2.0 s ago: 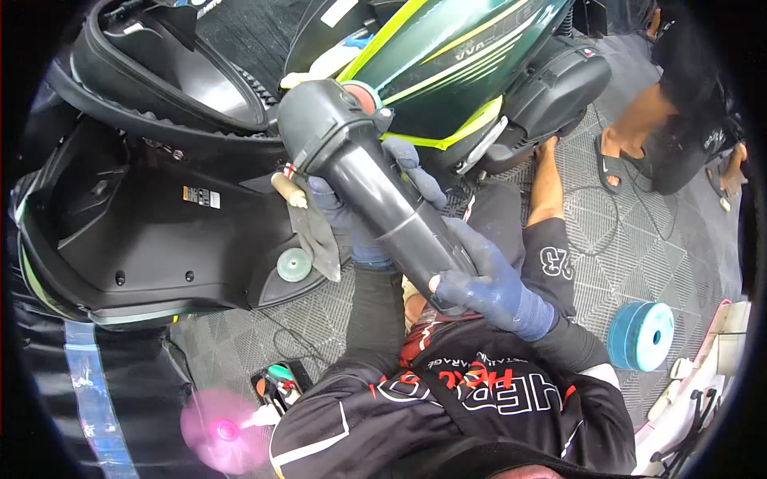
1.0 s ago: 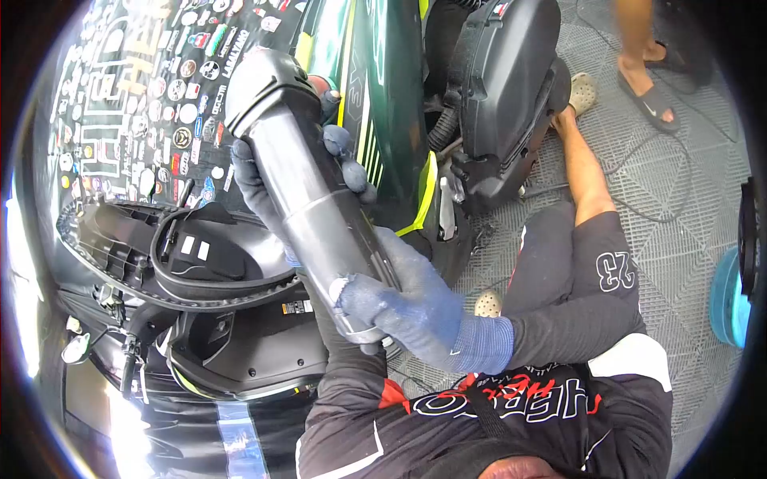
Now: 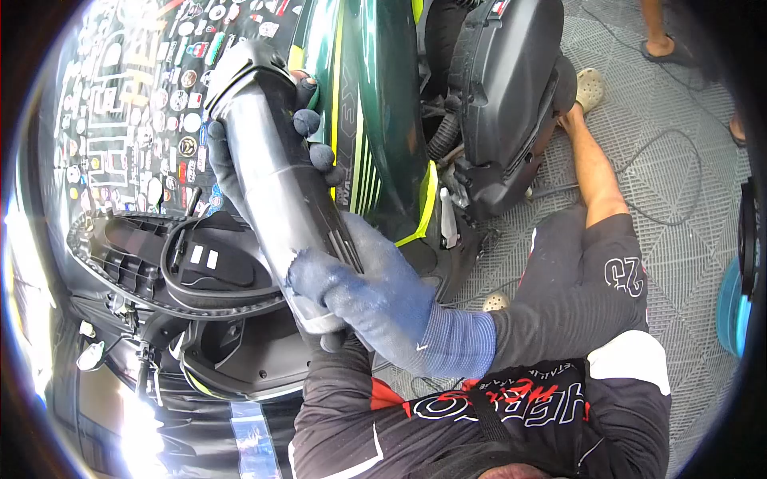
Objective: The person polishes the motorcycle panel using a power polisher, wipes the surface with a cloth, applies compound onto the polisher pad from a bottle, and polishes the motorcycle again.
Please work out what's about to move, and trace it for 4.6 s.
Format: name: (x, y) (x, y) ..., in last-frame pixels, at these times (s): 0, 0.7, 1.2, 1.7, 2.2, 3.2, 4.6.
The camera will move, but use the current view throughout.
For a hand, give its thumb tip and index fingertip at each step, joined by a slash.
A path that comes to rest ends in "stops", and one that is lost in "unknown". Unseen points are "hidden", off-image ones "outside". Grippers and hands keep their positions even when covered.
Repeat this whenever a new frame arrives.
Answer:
black power polisher: (278, 180) (277, 194) (288, 205) (288, 225) (287, 194) (315, 184) (292, 214)
left hand: (225, 157)/(326, 106) (193, 144)/(299, 80) (205, 159)/(312, 83) (222, 186)/(305, 117) (217, 153)/(297, 87) (234, 133)/(337, 74) (223, 171)/(295, 108)
right hand: (286, 265)/(296, 226) (291, 282)/(307, 238) (318, 313)/(322, 261) (323, 332)/(335, 279) (309, 272)/(329, 245) (346, 282)/(349, 239) (330, 303)/(335, 261)

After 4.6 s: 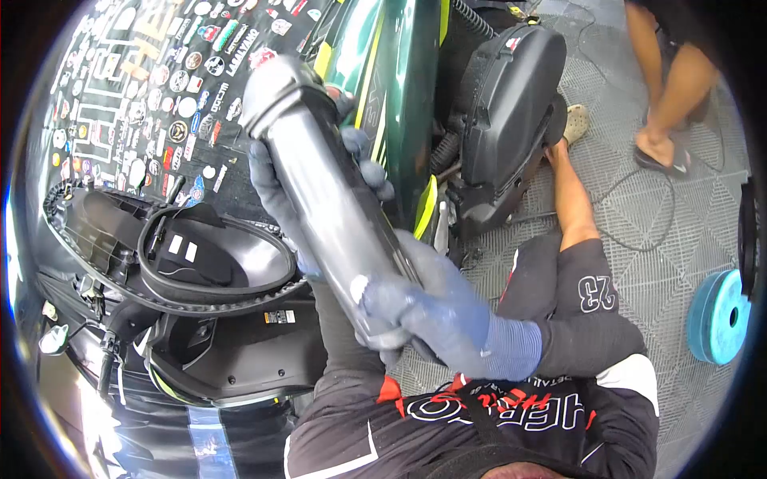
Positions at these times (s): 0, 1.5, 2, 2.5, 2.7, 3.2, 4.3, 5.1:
black power polisher: (327, 198) (347, 152) (334, 222) (365, 152) (360, 95) (338, 171) (358, 18) (333, 27)
left hand: (252, 143)/(343, 96) (274, 101)/(371, 74) (251, 185)/(336, 122) (275, 144)/(303, 94) (338, 88)/(314, 74) (368, 221)/(342, 166) (328, 33)/(342, 8) (271, 59)/(277, 31)
right hand: (370, 287)/(356, 254) (390, 261)/(363, 205) (386, 309)/(364, 274) (448, 164)/(458, 176) (427, 149)/(472, 81) (386, 260)/(397, 147) (418, 40)/outside (377, 13)/outside

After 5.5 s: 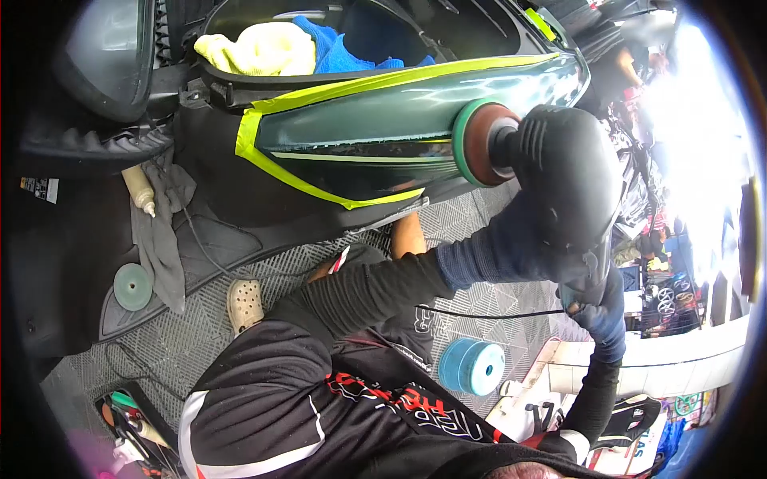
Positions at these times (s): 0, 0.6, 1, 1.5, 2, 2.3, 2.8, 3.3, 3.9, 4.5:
black power polisher: (573, 192) (601, 178) (623, 162) (623, 169) (624, 164) (547, 188) (623, 178) (633, 173) (581, 182) (609, 175)
left hand: (586, 275)/(606, 213) (615, 226)/(621, 192) (642, 162)/(641, 149) (634, 170)/(633, 158) (644, 166)/(642, 154) (564, 253)/(581, 194) (633, 181)/(634, 165) (631, 160)/(638, 145) (588, 234)/(608, 202) (605, 176)/(618, 168)
right hand: (571, 300)/(592, 250) (596, 286)/(602, 250) (623, 242)/(614, 233) (619, 253)/(612, 240) (627, 244)/(620, 235) (553, 312)/(574, 249) (617, 262)/(613, 242) (632, 240)/(632, 223) (591, 297)/(610, 249) (609, 261)/(611, 228)

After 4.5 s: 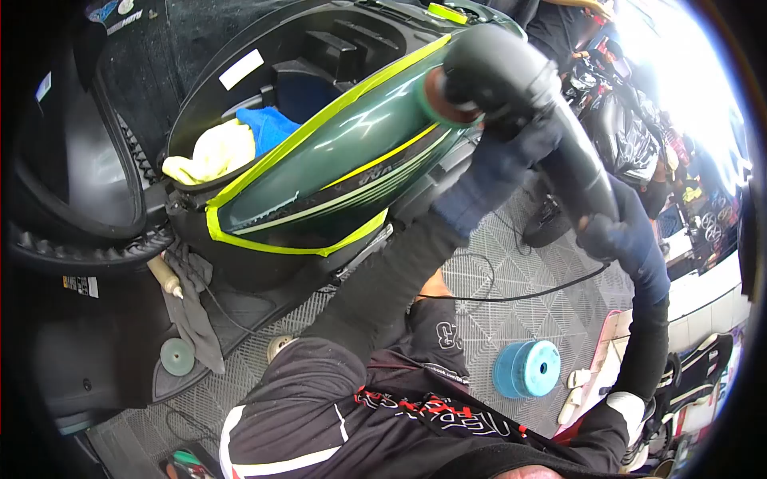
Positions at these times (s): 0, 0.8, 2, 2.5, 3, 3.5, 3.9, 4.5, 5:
black power polisher: (545, 126) (432, 273) (337, 320) (376, 256) (327, 285) (389, 268) (287, 299) (296, 292) (491, 242)
left hand: (539, 129)/(553, 113) (411, 325)/(456, 198) (274, 288)/(323, 257) (293, 352)/(310, 272) (297, 340)/(309, 281) (273, 354)/(311, 289) (274, 358)/(297, 311) (287, 341)/(310, 308) (431, 316)/(454, 278)
right hand: (582, 219)/(581, 181) (491, 333)/(495, 250) (347, 380)/(376, 315) (473, 320)/(453, 310) (359, 375)/(370, 321) (450, 361)/(442, 321) (309, 381)/(319, 318) (333, 369)/(326, 311) (463, 311)/(466, 270)

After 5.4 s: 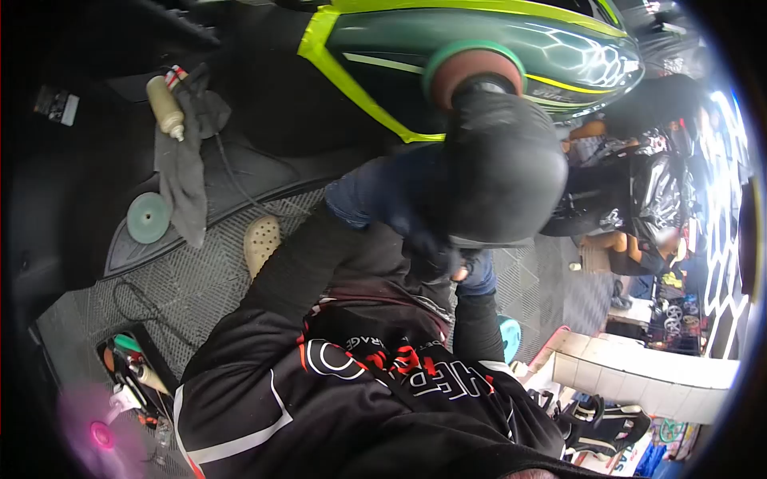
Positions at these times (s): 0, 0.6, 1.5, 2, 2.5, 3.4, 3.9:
black power polisher: (491, 180) (477, 189) (419, 245) (496, 238) (568, 243) (498, 232) (572, 228)
left hand: (428, 265)/(477, 228) (450, 259)/(485, 208) (257, 222)/(511, 156) (394, 183)/(546, 144) (583, 138)/(613, 167) (445, 204)/(560, 156) (618, 199)/(611, 176)
right hand: (438, 267)/(436, 220) (464, 274)/(452, 225) (458, 366)/(382, 268) (522, 346)/(441, 266) (565, 344)/(503, 244) (490, 341)/(446, 240) (547, 325)/(501, 236)

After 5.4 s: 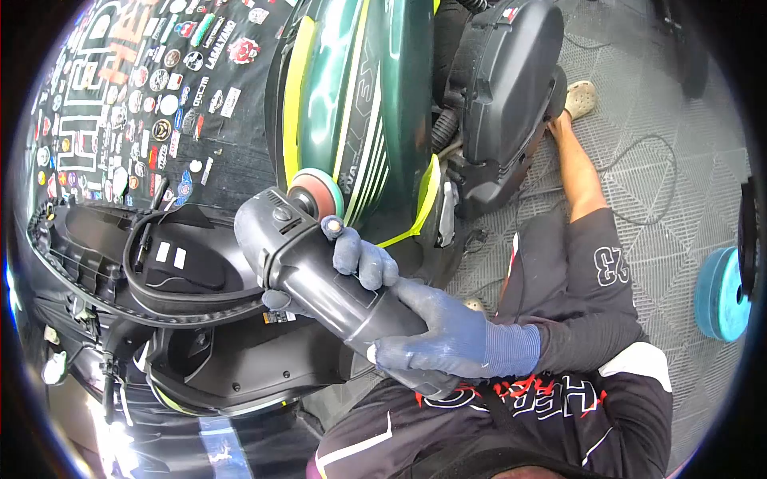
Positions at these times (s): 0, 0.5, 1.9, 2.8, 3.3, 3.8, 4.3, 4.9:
black power polisher: (330, 287) (337, 252) (323, 245) (317, 223) (341, 121) (333, 68) (327, 88) (352, 129)
left hand: (264, 310)/(327, 223) (249, 272)/(340, 172) (233, 231)/(329, 134) (230, 194)/(318, 111) (259, 134)/(315, 54) (285, 72)/(296, 40) (276, 113)/(280, 78) (355, 154)/(322, 119)
right hand: (379, 351)/(373, 296) (390, 329)/(373, 264) (369, 299)/(358, 270) (350, 282)/(350, 262) (402, 238)/(422, 127) (416, 141)/(414, 55) (430, 143)/(428, 74) (442, 194)/(422, 132)

